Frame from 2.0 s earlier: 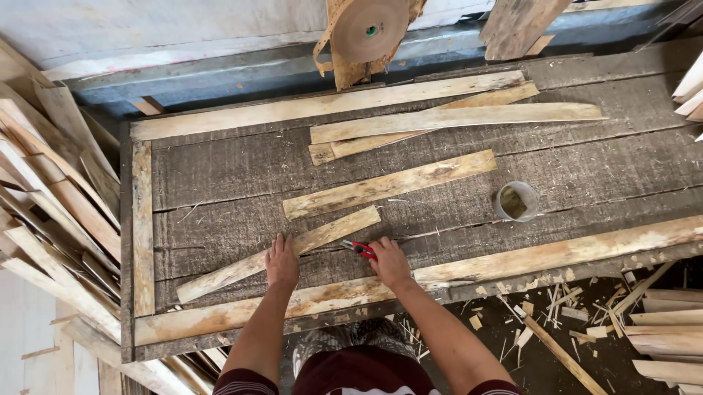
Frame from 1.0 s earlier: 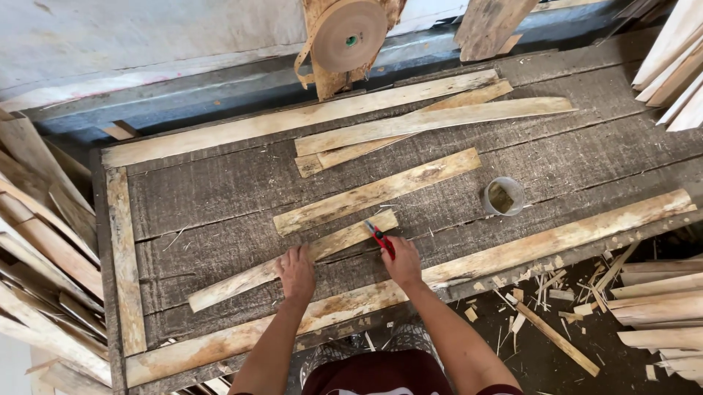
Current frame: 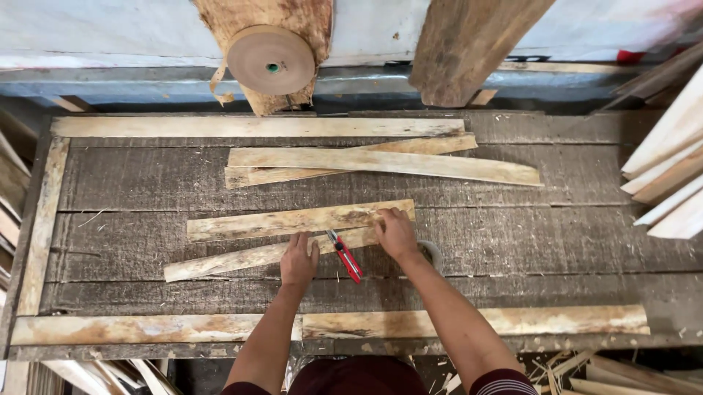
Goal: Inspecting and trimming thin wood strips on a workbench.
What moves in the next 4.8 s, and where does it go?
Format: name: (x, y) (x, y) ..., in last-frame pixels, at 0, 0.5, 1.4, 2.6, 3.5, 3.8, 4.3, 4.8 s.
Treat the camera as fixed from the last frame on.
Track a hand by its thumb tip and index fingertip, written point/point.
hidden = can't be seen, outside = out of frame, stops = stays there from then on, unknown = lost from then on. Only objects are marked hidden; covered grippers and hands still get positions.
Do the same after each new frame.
long pale wood strip: (384, 161) (387, 164) (378, 220) (378, 220) (379, 220) (378, 221) (371, 209) (381, 186)
tapered orange wood strip with dark knot: (351, 163) (351, 163) (368, 157) (365, 194) stops
short cream and orange wood strip: hidden hidden (327, 173) (327, 168) (330, 177) (331, 178) (352, 173) (352, 173)
left hand: (315, 244)/(307, 233) (336, 221)/(333, 221) (346, 213)/(343, 199) (350, 214)/(342, 198) (348, 214)/(342, 200) (350, 218)/(342, 201) (346, 226)/(342, 197) (310, 235)/(305, 214)
right hand: (376, 224)/(380, 212) (379, 185)/(383, 156) (364, 175)/(363, 149) (370, 181)/(369, 156) (358, 186)/(357, 161) (361, 187)/(359, 160) (365, 225)/(366, 195) (367, 225)/(365, 210)

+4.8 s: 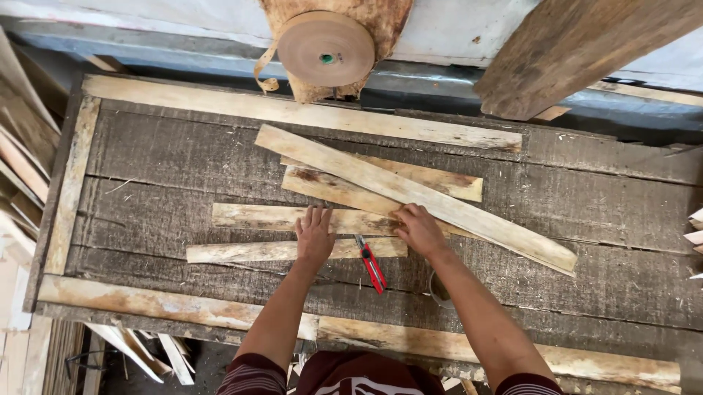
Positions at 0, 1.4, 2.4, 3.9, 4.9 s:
yellowish speckled wood strip: (330, 221) (337, 217) (400, 206) (480, 226) (463, 244)
left hand: (331, 231)/(329, 208) (349, 232)/(342, 195) (388, 222)/(387, 188) (444, 236)/(443, 208) (429, 225)/(432, 212)
right hand: (394, 230)/(394, 213) (401, 234)/(401, 201) (447, 228)/(454, 197) (498, 247)/(503, 214) (463, 223)/(466, 193)

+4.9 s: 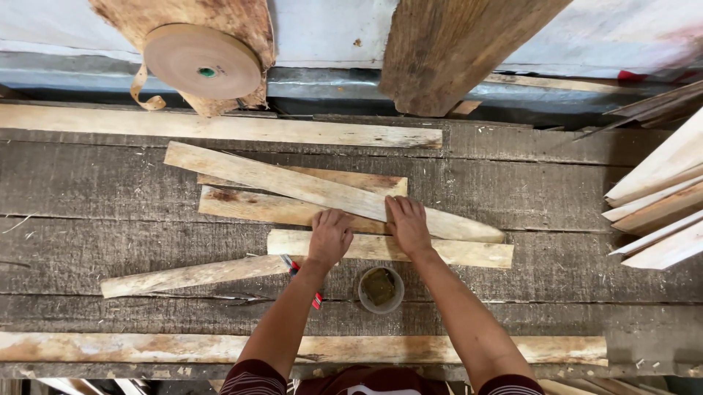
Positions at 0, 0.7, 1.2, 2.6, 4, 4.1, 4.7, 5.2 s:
long pale wood strip: (335, 194) (350, 181) (352, 181) (356, 186) (360, 189) (366, 192) (372, 185) (372, 185)
left hand: (350, 232)/(353, 219) (343, 212)/(341, 190) (341, 211)/(340, 190) (338, 168)/(318, 150) (333, 202)/(325, 177) (327, 206)/(323, 189) (323, 264)/(318, 238) (321, 264)/(317, 242)
right hand: (389, 226)/(389, 196) (402, 200)/(404, 184) (402, 198)/(405, 183) (389, 173)/(405, 155) (383, 210)/(390, 179) (385, 212)/(392, 182) (371, 259)/(375, 224) (383, 239)/(387, 213)

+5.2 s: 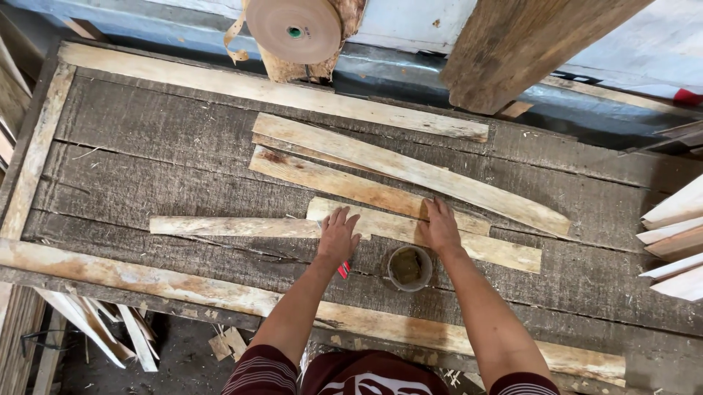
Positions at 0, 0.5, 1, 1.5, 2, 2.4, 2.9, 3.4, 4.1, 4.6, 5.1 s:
red utility knife: (344, 268) (344, 268) (344, 268) (350, 240) (356, 263) stops
narrow gray-mottled wood strip: (260, 227) (260, 227) (246, 229) (243, 240) (208, 224) (188, 230) (218, 214) (380, 203) (443, 224) (459, 216) (519, 180)
yellowish speckled wood strip: (423, 233) (423, 234) (434, 244) stops
long pale wood strip: (414, 171) (414, 171) (414, 171) (414, 171) (414, 171) (414, 171) (414, 171) (414, 171) (416, 187) (429, 215) (423, 220)
left hand: (358, 236)/(357, 216) (356, 236)/(355, 217) (306, 241)/(302, 218) (300, 238)/(296, 222) (301, 225)/(289, 230) (274, 210)/(259, 224) (313, 207)/(302, 206) (376, 214)/(379, 190) (436, 234)/(436, 211) (454, 227)/(453, 203) (469, 186)/(471, 162)
right hand: (419, 222)/(426, 198) (420, 224)/(427, 199) (343, 235)/(347, 221) (346, 249)/(356, 227) (320, 248)/(331, 229) (308, 244)/(334, 206) (329, 232)/(332, 205) (444, 224)/(451, 200) (475, 214)/(473, 185) (480, 235)/(479, 202) (534, 194)/(538, 170)

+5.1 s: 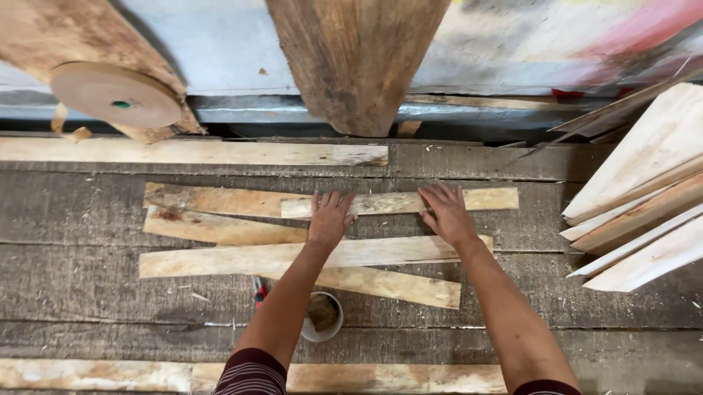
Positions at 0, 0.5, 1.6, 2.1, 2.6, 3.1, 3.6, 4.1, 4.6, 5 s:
narrow gray-mottled wood strip: (400, 203) (437, 176) (482, 175) (452, 188) (383, 261) (384, 274) stops
short cream and orange wood strip: (244, 202) (244, 202) (244, 202) (244, 202) (244, 202) (244, 202) (242, 210) (260, 210) (269, 228) (290, 236)
left hand: (355, 216)/(351, 191) (401, 184)/(398, 163) (412, 204)/(408, 176) (402, 206)/(399, 180) (347, 222)/(343, 226) (334, 250)/(329, 245) (325, 250)/(323, 243) (306, 234)/(297, 214) (321, 216)/(318, 206) (334, 230)/(326, 207)
right hand: (422, 214)/(421, 188) (420, 183)/(422, 157) (457, 181)/(461, 159) (431, 194)/(430, 173) (348, 266)/(352, 234) (332, 234)/(331, 207) (331, 232)/(328, 204) (355, 209)/(350, 205) (388, 209)/(378, 211) (399, 212)/(395, 207)

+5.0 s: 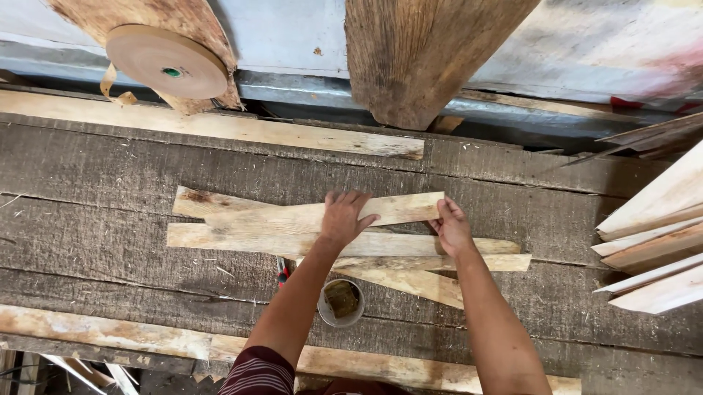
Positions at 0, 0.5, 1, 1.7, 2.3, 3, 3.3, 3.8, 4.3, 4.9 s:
short cream and orange wood strip: (325, 216) (379, 222) (398, 209) (445, 166) (460, 147) (462, 148) (462, 147) (462, 146) (463, 147) (470, 143)
left hand: (377, 215)/(370, 190) (382, 199)/(378, 198) (364, 196)/(366, 193) (341, 168)/(335, 160) (363, 160)/(351, 144) (361, 162)/(355, 147) (362, 160)/(354, 147) (363, 162)/(356, 145) (378, 174)/(368, 152) (379, 165)/(365, 141)
right hand: (442, 201)/(437, 196) (452, 188)/(446, 180) (387, 225)/(403, 183) (435, 184)/(438, 150) (450, 163)/(449, 136) (450, 161)/(450, 139) (453, 157)/(450, 138) (456, 156)/(450, 138) (456, 161)/(449, 143) (465, 159)/(456, 144)

